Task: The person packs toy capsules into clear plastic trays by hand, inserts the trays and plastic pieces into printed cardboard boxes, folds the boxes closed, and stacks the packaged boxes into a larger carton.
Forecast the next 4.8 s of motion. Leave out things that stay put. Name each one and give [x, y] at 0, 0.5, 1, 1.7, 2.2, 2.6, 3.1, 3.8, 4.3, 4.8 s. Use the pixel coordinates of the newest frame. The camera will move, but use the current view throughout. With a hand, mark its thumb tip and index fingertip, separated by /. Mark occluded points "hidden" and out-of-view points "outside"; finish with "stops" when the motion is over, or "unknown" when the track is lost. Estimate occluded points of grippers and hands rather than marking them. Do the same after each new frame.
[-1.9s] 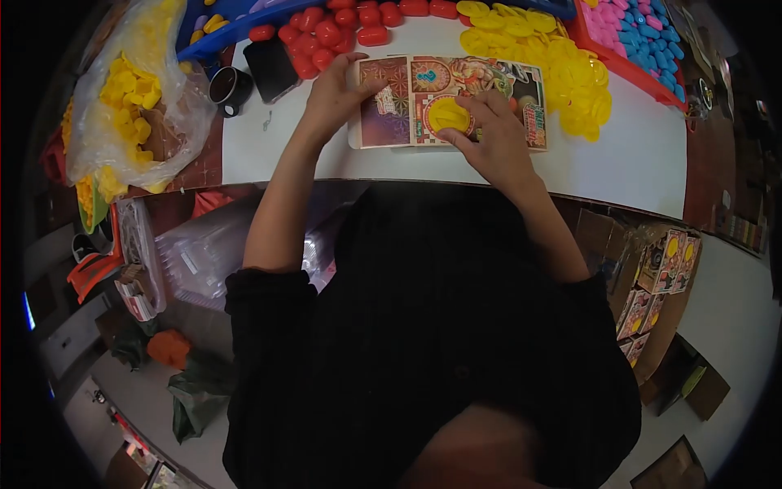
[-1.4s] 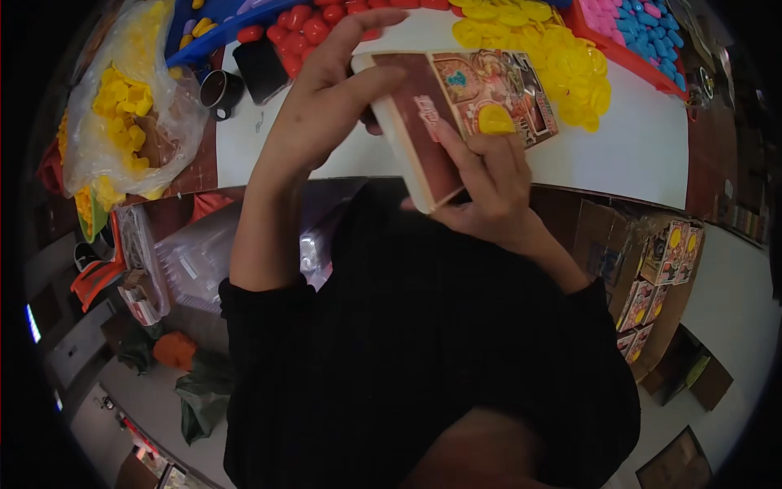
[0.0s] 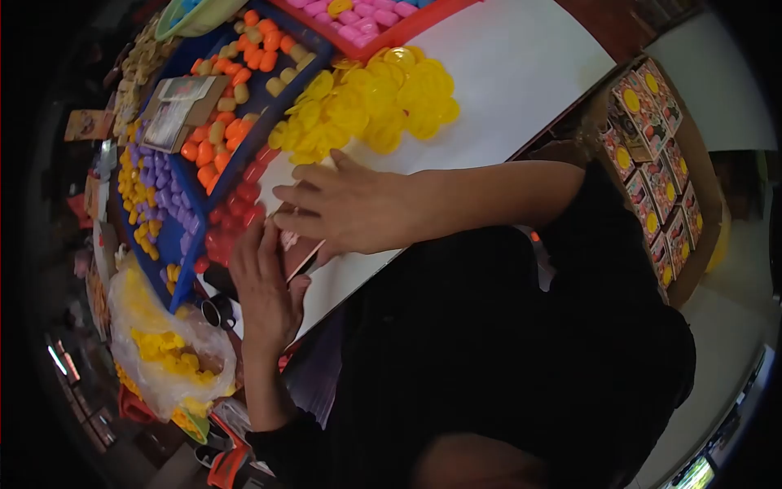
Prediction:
printed toy box with yellow dial: [299, 244] [296, 231] [567, 103] [656, 164] [631, 166] [624, 144] stops
clear plastic tray: hidden hidden hidden hidden hidden hidden hidden hidden [284, 412] [272, 382]
left hand: [318, 270]/[272, 218] [316, 273]/[300, 259] [292, 284]/[249, 294] [336, 244]/[324, 235] [595, 126]/[616, 125] [558, 123]/[575, 111] [213, 309]/[184, 313] [263, 380]/[259, 415] [309, 426]/[307, 430] [282, 415]/[289, 412]
right hand: [328, 251]/[287, 217] [361, 232]/[326, 222] [592, 186]/[628, 100] [628, 184]/[651, 162] [648, 192]/[645, 195] [633, 162]/[629, 163] [688, 127]/[678, 132] [554, 183]/[577, 150] [420, 281]/[410, 269] [379, 339]/[353, 339]

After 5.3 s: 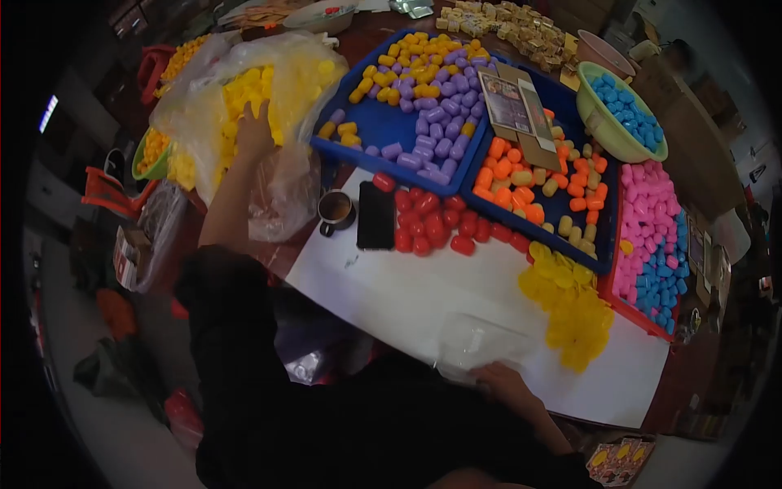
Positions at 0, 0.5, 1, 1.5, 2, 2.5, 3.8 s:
clear plastic tray: [484, 348] [481, 338] [492, 332] [472, 335] [468, 322] [472, 320] [474, 316]
yellow plastic cup: hidden hidden hidden hidden [398, 252] [447, 330] [446, 326]
left hand: [268, 133]/[267, 102] [262, 154]/[262, 148] [257, 186]/[251, 172] [257, 190]/[262, 162] [371, 228]/[379, 214] [435, 328]/[452, 318] [439, 321]/[442, 317]
right hand: [478, 387]/[472, 371] [480, 374]/[468, 358] [479, 376]/[477, 360] [476, 375]/[473, 361] [464, 362]/[462, 349] [471, 335]/[470, 319] [628, 259]/[632, 256]

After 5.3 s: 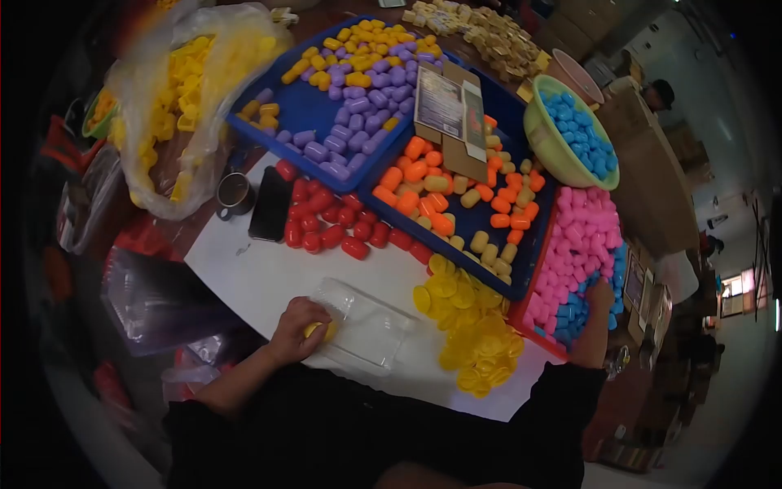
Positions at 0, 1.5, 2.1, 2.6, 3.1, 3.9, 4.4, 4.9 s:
purple toy capsule: hidden hidden [309, 105] [376, 307] [368, 315] [358, 326] stops
yellow toy capsule: hidden hidden [284, 124] [352, 294] [356, 285] [362, 272] [372, 276] [347, 284]
tan toy capsule: hidden hidden hidden hidden [477, 245] [375, 325] stops
orange toy capsule: hidden hidden [482, 231] [486, 231] [489, 232] [414, 342] [394, 343] [397, 343]
left hand: [322, 326]/[324, 320] [348, 84]/[343, 65] [298, 95]/[309, 103] [373, 314]/[380, 295] [364, 330]/[369, 324] [359, 264]/[366, 255] [373, 286]/[372, 265] [346, 294]/[345, 269]
right hand: [588, 285]/[599, 279] [486, 315]/[490, 280] [479, 241]/[483, 225] [478, 239]/[484, 232] [487, 241]/[494, 228] [404, 348]/[417, 333] [394, 353]/[407, 339] [379, 332]/[378, 313]

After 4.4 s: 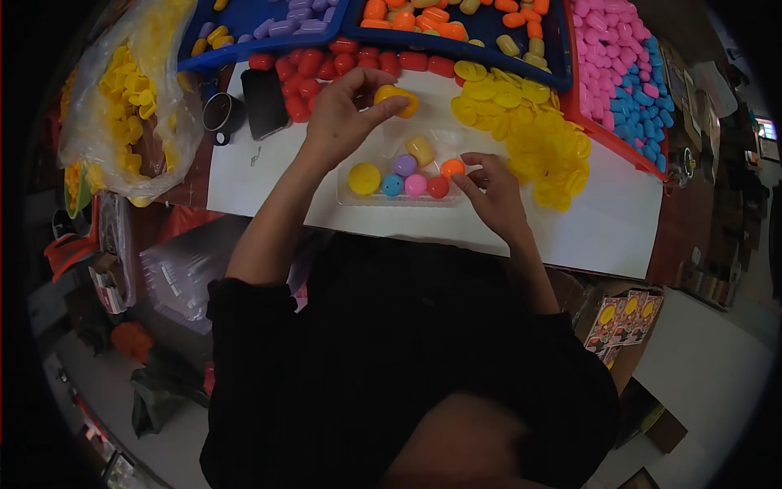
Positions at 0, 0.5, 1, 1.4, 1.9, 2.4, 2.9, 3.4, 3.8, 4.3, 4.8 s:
clear plastic tray: [398, 167] [398, 167] [398, 167] [365, 158] stops
yellow plastic cup: [364, 178] [364, 178] [364, 178] [323, 165] stops
blue toy capsule: [392, 185] [392, 185] [392, 185] [347, 179] stops
pink toy capsule: [415, 186] [415, 186] [415, 186] [371, 180] stops
red toy capsule: [437, 187] [437, 187] [437, 187] [393, 183] stops
purple toy capsule: [406, 165] [406, 165] [406, 165] [360, 158] stops
yellow toy capsule: [396, 101] [371, 119] [416, 141] [378, 137] stops
tan toy capsule: [419, 150] [420, 156] [429, 165] [383, 159] stops
orange toy capsule: [452, 169] [455, 168] [457, 168] [408, 164] stops
printed cardboard toy box: hidden hidden hidden hidden outside outside [590, 197] [567, 237] [541, 258] [513, 249] [607, 239]
left hand: [400, 105]/[390, 87] [373, 123]/[360, 100] [407, 146]/[407, 124] [330, 163]/[322, 149] [286, 111]/[281, 100] outside [500, 213]/[535, 139] [501, 257]/[512, 214] [503, 260]/[509, 187] [506, 268]/[517, 194] [484, 240]/[460, 128]
right hand: [456, 178]/[464, 158] [430, 163]/[421, 142] [446, 211]/[469, 158] [406, 212]/[424, 163] outside outside [607, 191]/[646, 166] [595, 270]/[641, 253] [542, 300]/[563, 253] [506, 285]/[546, 210] [618, 315]/[656, 257]

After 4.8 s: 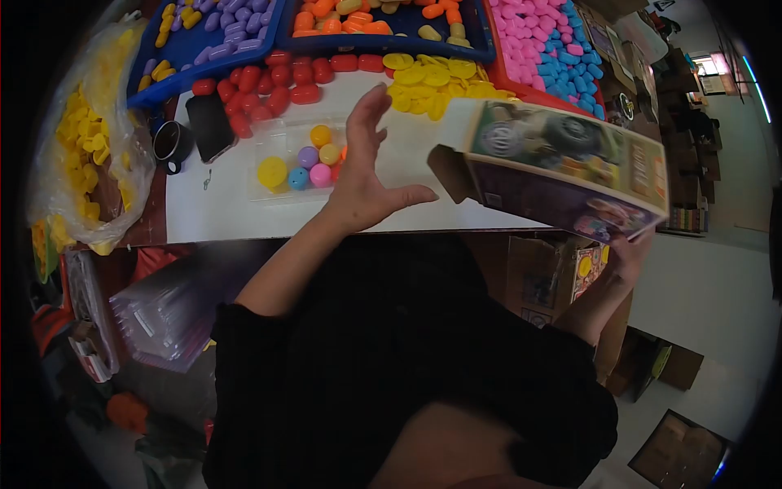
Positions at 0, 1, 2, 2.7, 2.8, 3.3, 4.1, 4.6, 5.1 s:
clear plastic tray: [303, 159] [303, 159] [328, 177] [296, 175] [296, 175] [294, 171] hidden hidden hidden
pink toy capsule: [320, 176] [320, 176] [334, 193] [322, 193] [322, 193] [322, 194] hidden hidden hidden
red toy capsule: [342, 173] [342, 173] [354, 196] hidden hidden hidden hidden hidden hidden
purple toy capsule: [308, 156] [308, 156] [324, 175] [319, 171] [319, 171] [317, 172] hidden hidden hidden
yellow toy capsule: [320, 136] [320, 136] [339, 157] [330, 153] [330, 153] [330, 155] hidden hidden hidden
tan toy capsule: [329, 154] [329, 154] [350, 175] hidden hidden hidden hidden hidden hidden
printed cardboard toy box: [560, 171] [507, 215] [419, 180] [397, 178] [398, 176] [395, 177] [373, 182] [375, 175] [375, 145]
left hand: [440, 196]/[394, 94] [437, 223]/[474, 199] [307, 213]/[350, 130] [275, 169]/[273, 154] [280, 167]/[284, 153] [275, 181]/[273, 171] [323, 204]/[336, 201] [281, 179]/[280, 144] [366, 205]/[369, 166]
right hand: [595, 243]/[614, 182] [454, 235]/[468, 214] [379, 207]/[379, 207] [346, 212]/[342, 190] [346, 211]/[342, 188] [346, 212]/[342, 191] [347, 243]/[343, 189] [434, 122]/[440, 106] [414, 135]/[416, 120]

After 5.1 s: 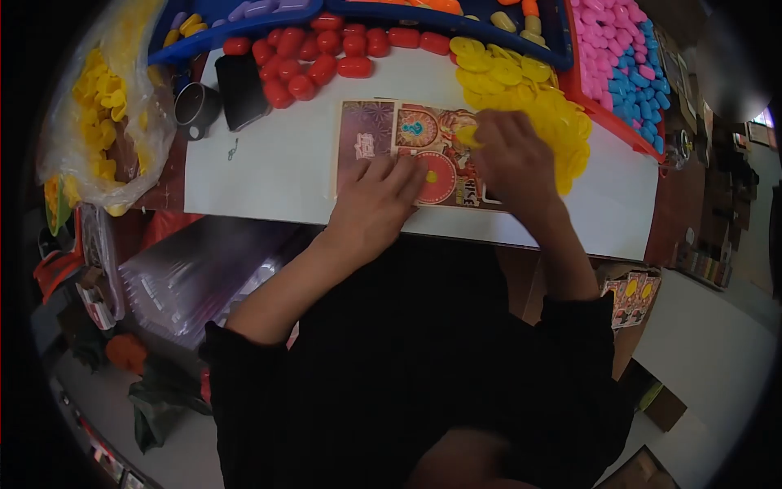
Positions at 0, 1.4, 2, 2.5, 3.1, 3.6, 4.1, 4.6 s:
printed cardboard toy box: [434, 153] [449, 172] [463, 176] [520, 236] [533, 212] [539, 222] [544, 214] [527, 209]
yellow plastic dial disc: [469, 136] [425, 182] [429, 177] [505, 217] hidden hidden hidden hidden
left hand: [409, 210]/[420, 168] [407, 185]/[402, 160] [400, 157]/[386, 87] [406, 149]/[386, 75] [434, 160]/[452, 95] [442, 216]/[504, 159] [453, 224]/[509, 167] [430, 186]/[440, 179]
right hand: [476, 142]/[483, 127] [445, 194]/[436, 173] [433, 194]/[450, 156] [422, 252]/[447, 207] [514, 226]/[558, 182] [486, 233]/[503, 174] [490, 235]/[513, 197] [500, 242]/[545, 197]

